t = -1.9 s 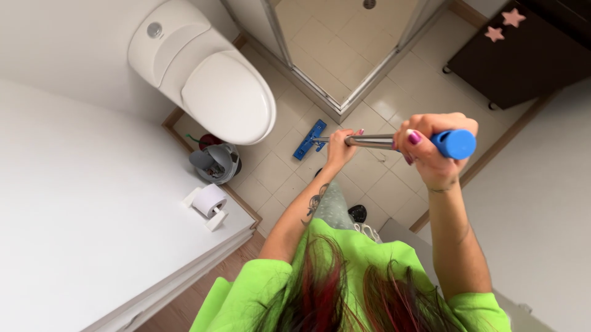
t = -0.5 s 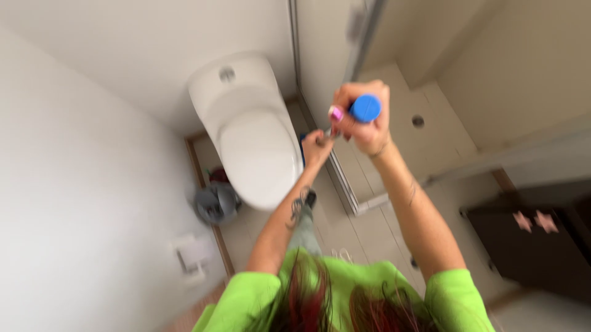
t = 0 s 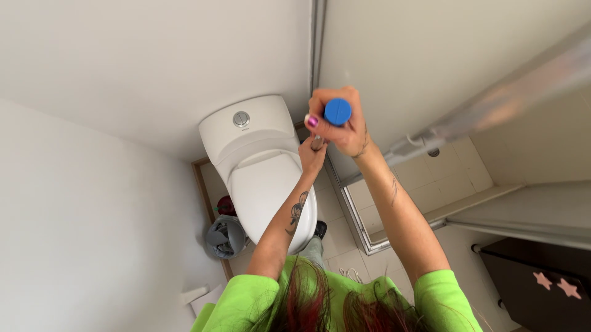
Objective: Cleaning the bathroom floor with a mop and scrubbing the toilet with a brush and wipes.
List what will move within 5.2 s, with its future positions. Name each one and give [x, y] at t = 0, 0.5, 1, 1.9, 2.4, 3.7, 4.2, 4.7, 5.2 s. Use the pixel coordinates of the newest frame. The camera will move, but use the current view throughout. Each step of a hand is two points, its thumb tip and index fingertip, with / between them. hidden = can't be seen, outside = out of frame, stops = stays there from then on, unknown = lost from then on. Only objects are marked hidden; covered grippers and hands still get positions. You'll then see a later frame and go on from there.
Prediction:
blue mop with metal handle: [317, 142] [308, 98] [311, 80] [320, 90] [323, 111] [385, 269] [383, 271] [336, 176] [319, 129]
left hand: [325, 142]/[319, 148] [317, 109]/[311, 113] [326, 91]/[318, 104] [333, 107]/[327, 116] [332, 122]/[324, 130] [382, 244]/[377, 236] [378, 243]/[372, 245] [343, 166]/[335, 173] [330, 129]/[322, 139]
right hand: [304, 115]/[318, 129] [295, 21]/[307, 34] outside/[309, 6] outside/[319, 6] [316, 59]/[328, 74] [443, 330]/outside [436, 312]/outside [349, 145]/[367, 144] [317, 62]/[346, 44]

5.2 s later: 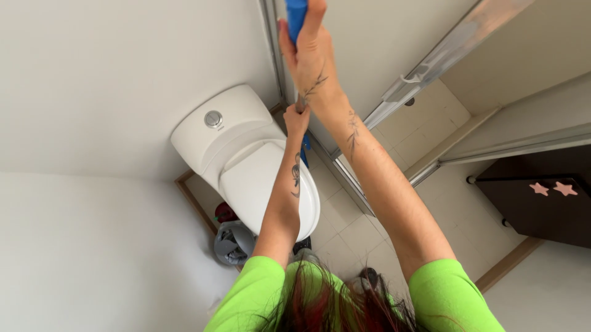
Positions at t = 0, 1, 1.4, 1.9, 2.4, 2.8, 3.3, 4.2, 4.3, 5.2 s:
blue mop with metal handle: [301, 103] [437, 257] [461, 291] [444, 269] [489, 329] outside [428, 310] outside outside outside
left hand: [308, 103]/[303, 117] [414, 229]/[407, 236] [427, 258]/[425, 261] [410, 242]/[414, 239] [445, 294]/[457, 295] [449, 314]/[456, 314] [391, 276]/[404, 274] [484, 328]/[497, 328] [482, 324]/[491, 323] [501, 302]/[510, 303]
right hand: [284, 24]/outside [562, 267]/outside outside outside outside outside outside outside outside outside

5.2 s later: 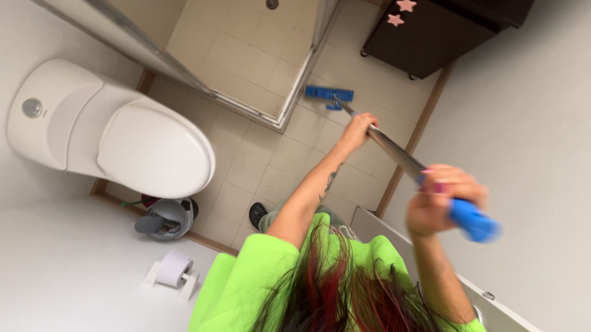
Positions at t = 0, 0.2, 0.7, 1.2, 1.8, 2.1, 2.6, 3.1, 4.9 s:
blue mop with metal handle: [375, 134] [357, 133] [347, 142] [338, 159] [347, 168] [299, 191] [219, 248] [206, 269] [304, 173]
left hand: [372, 132]/[376, 128] [363, 131]/[357, 128] [351, 142]/[348, 138] [336, 153]/[330, 156] [343, 159]/[349, 153] [318, 173]/[313, 177] [251, 217]/[246, 216] [231, 223]/[235, 236] [308, 176]/[306, 177]
right hand: [440, 186]/[451, 190] [378, 181]/[381, 198] [406, 136]/[412, 167] [378, 146]/[389, 181] [396, 180]/[393, 202] [327, 183]/[350, 214] [212, 303]/[228, 296] [236, 314]/[247, 301] [400, 94]/[406, 93]

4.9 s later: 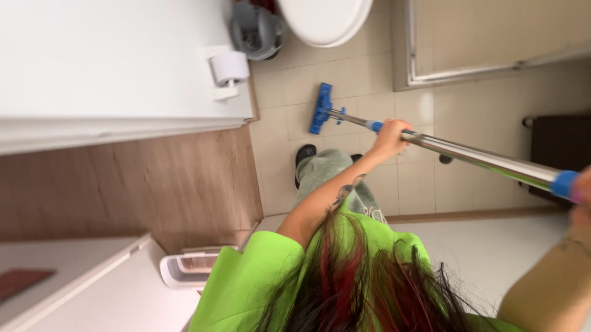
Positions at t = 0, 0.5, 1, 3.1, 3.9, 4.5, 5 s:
blue mop with metal handle: [411, 137] [327, 146] [316, 149] [439, 141] [420, 122] [474, 191] [423, 136]
left hand: [407, 142]/[408, 141] [332, 149]/[333, 147] [321, 156]/[323, 149] [425, 145]/[430, 145] [401, 122]/[407, 121] [466, 190]/[476, 189] [408, 141]/[416, 137]
right hand: [580, 186]/[585, 192] [445, 145]/[453, 156] [421, 149]/[429, 155] outside [571, 198]/[572, 220] unknown

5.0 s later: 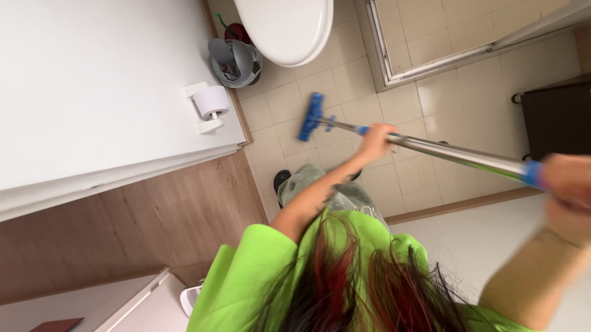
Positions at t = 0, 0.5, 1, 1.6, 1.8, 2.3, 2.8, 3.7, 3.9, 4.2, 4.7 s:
blue mop with metal handle: [396, 138] [373, 147] [452, 202] [485, 207] [502, 225] [478, 235] [383, 233] [388, 206] [393, 207] [378, 226] [356, 246]
left hand: [392, 143]/[398, 138] [364, 148]/[368, 143] [437, 202]/[443, 204] [476, 211]/[483, 208] [492, 231]/[499, 226] [466, 237]/[469, 232] [383, 237]/[374, 224] [398, 210]/[392, 202] [401, 204]/[399, 203] [383, 227]/[381, 221] [363, 248]/[351, 232]
right hand: [579, 176]/[551, 187] [514, 184]/[524, 205] outside outside outside outside outside [345, 292]/[336, 307] [368, 291]/[359, 305] outside outside

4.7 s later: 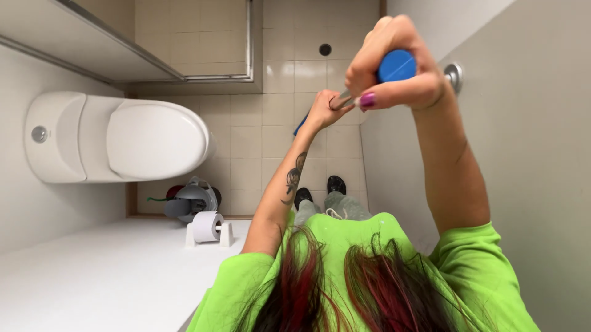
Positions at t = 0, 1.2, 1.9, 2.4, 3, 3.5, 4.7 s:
blue mop with metal handle: [338, 101] [406, 107] [396, 111] [392, 118] stops
left hand: [353, 103]/[335, 110] [409, 112]/[401, 111] [429, 108]/[421, 86] [356, 144]/[330, 125] [277, 216]/[259, 220] [261, 215]/[247, 215] [213, 217]/[209, 215]
right hand: [368, 94]/[375, 96] [506, 63]/[513, 39] [407, 112]/[409, 90] [345, 131]/[332, 127] [287, 177]/[278, 179] [267, 193]/[260, 193] [220, 197]/[214, 197]

